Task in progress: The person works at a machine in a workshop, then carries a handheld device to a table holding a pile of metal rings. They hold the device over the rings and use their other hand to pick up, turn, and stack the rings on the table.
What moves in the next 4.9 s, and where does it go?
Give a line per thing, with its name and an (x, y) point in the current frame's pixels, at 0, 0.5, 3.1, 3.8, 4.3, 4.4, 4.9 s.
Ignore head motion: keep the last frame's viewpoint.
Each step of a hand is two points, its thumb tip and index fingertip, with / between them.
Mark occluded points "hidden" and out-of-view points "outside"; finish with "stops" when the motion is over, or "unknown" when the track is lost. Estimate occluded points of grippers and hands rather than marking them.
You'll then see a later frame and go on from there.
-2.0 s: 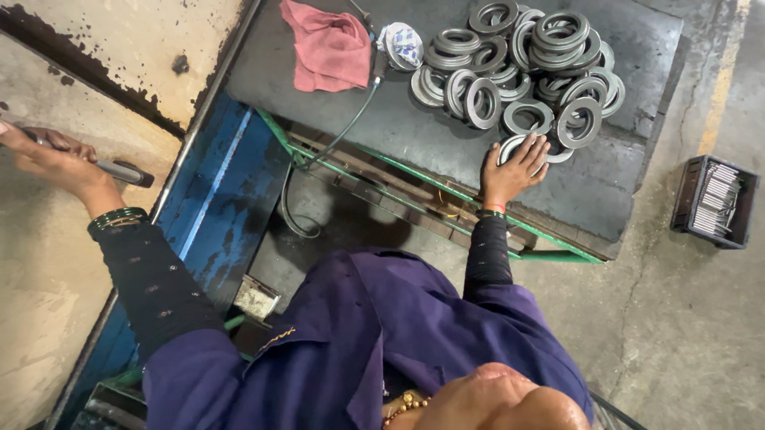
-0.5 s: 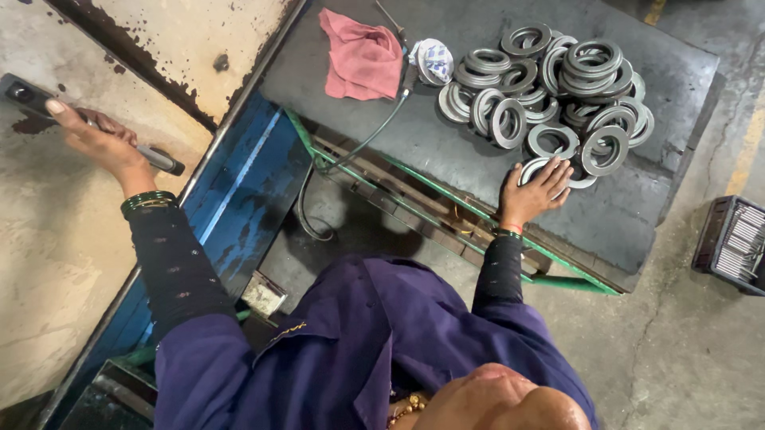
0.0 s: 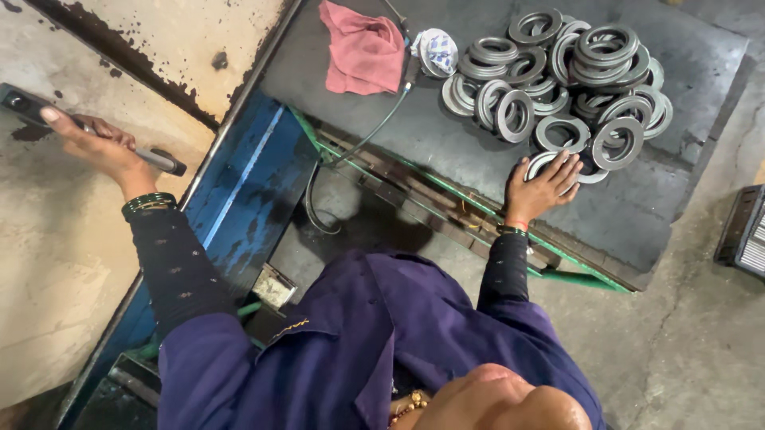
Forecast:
cream sliding machine door with handle: (72, 209) (70, 211) (127, 185) (42, 179) (26, 173) (13, 178) outside
dull grey metal ring: (547, 172) (548, 172) (548, 172) (546, 170) (547, 171) (550, 171) (496, 192)
left hand: (25, 106)/(86, 127) (26, 101)/(85, 125) (52, 103)/(79, 111) (31, 101)/(87, 122) (42, 108)/(95, 130) (49, 108)/(99, 126) (106, 85)/(140, 114)
right hand: (526, 155)/(572, 147) (527, 155)/(572, 146) (520, 157)/(568, 146) (523, 155)/(551, 158) (526, 156)/(542, 165) (527, 152)/(545, 161) (486, 194)/(483, 188)

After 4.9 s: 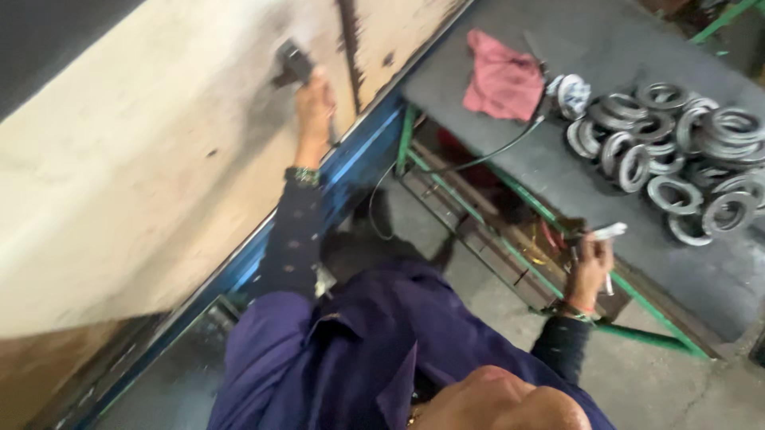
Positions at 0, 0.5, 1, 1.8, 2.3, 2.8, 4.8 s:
cream sliding machine door with handle: (179, 155) (84, 207) outside outside outside outside (30, 254)
dull grey metal ring: (601, 234) (363, 170) (304, 128) (329, 142) (183, 78) (83, 68) hidden
left hand: (319, 60)/(328, 90) (229, 204)/(246, 219) (166, 283)/(132, 307) (140, 46)/(135, 42) (184, 175)/(184, 185) (56, 356)/(37, 398) (118, 258)/(98, 290)
right hand: (591, 234)/(587, 228) (373, 180)/(364, 165) (321, 136)/(303, 122) (342, 145)/(329, 141) (203, 86)/(185, 57) (96, 82)/(55, 44) outside

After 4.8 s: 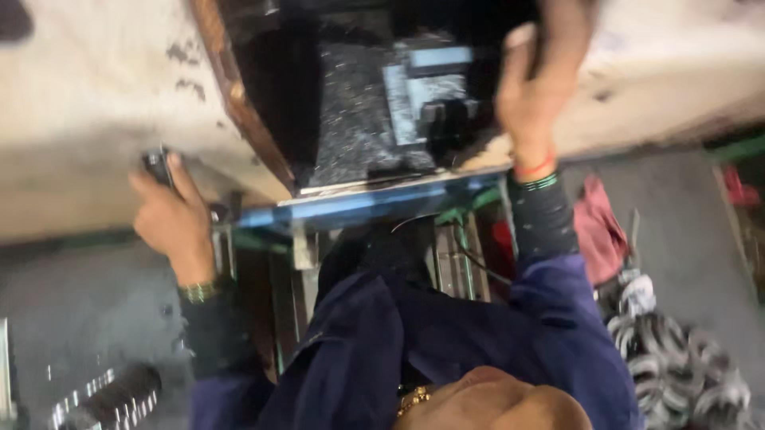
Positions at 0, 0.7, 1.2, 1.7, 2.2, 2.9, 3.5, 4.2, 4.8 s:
cream sliding machine door with handle: (119, 113) (322, 85) (343, 95) (310, 152) (331, 141) stops
shiny machined metal ring: hidden hidden (451, 187) (343, 247) (239, 306) outside outside outside outside
pink cloth: (600, 231) (600, 231) (577, 229) (581, 222) (572, 220) stops
left hand: (180, 158)/(143, 169) (415, 126)/(378, 120) (411, 115)/(380, 119) (434, 143)/(394, 133) (258, 272)/(243, 268) (131, 383)/(97, 388) (129, 374)/(87, 387) (137, 402)/(112, 409) (169, 352)/(139, 356)
right hand: (532, 31)/outside outside (549, 240)/(568, 238) (560, 230)/(598, 223) (427, 227)/(423, 223) (365, 229)/(362, 224) (374, 244)/(374, 237) (380, 250)/(379, 242) (415, 258)/(415, 248)

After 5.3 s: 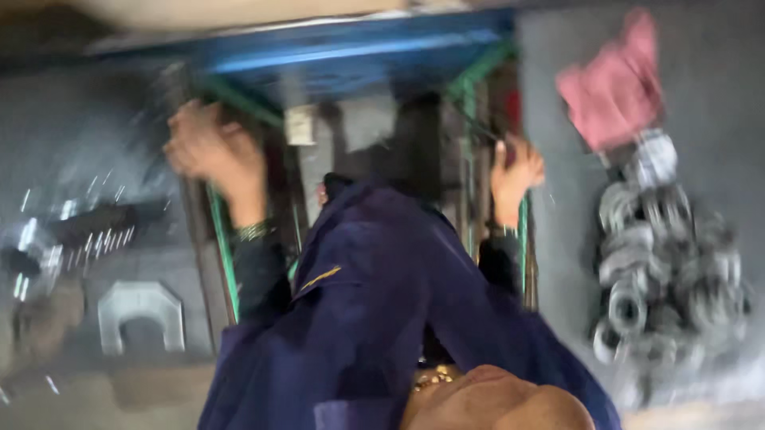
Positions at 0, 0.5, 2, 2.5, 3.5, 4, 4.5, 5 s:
pink cloth: (612, 86) (586, 109) (666, 78) (642, 86) stops
left hand: (231, 128)/(210, 106) (330, 107)/(320, 87) outside outside outside outside outside outside
right hand: (500, 144)/(511, 137) (592, 124)/(638, 117) (650, 85)/(687, 79) (631, 232)/(659, 252) (617, 256)/(627, 268) (621, 255)/(630, 268) stops

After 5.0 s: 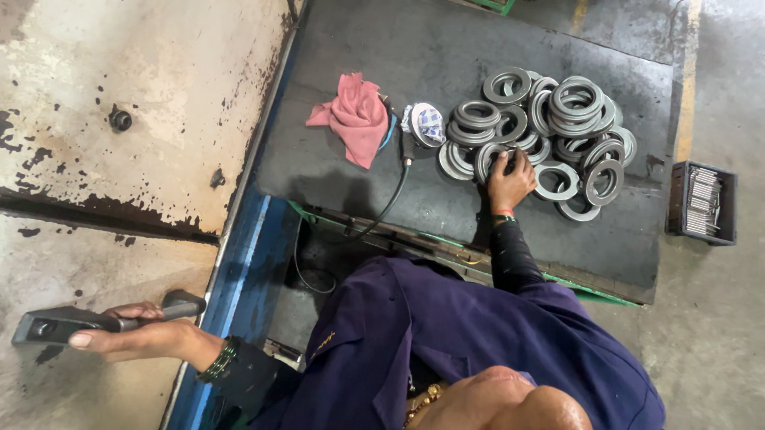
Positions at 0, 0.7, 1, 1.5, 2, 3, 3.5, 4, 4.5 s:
left hand: (74, 344)/(124, 313) (75, 342)/(124, 310) (77, 342)/(97, 293) (78, 342)/(119, 305) (77, 344)/(134, 324) (79, 338)/(133, 308) (80, 335)/(124, 292) (81, 339)/(87, 294) (80, 338)/(84, 292)

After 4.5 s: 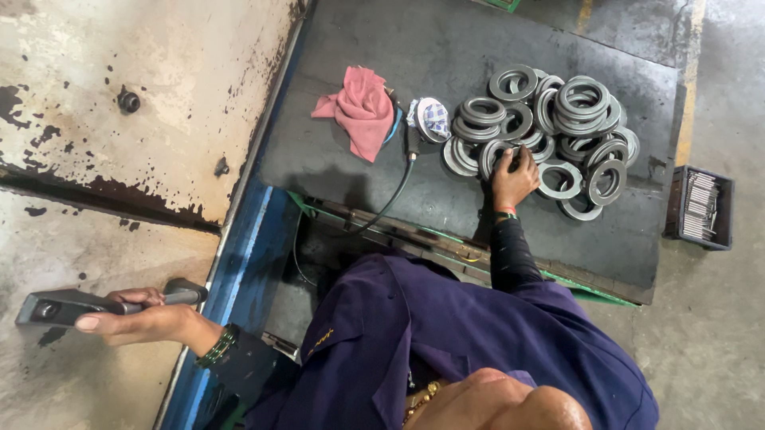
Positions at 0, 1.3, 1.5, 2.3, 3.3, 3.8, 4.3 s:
cream sliding machine door with handle: (81, 308) (83, 306) (84, 308) (84, 306) (87, 306) (82, 294) (90, 280)
left hand: (83, 325)/(87, 280) (83, 323)/(99, 275) (81, 324)/(116, 282) (85, 322)/(127, 283) (86, 322)/(102, 279) (87, 314)/(115, 276) (93, 308)/(119, 275)

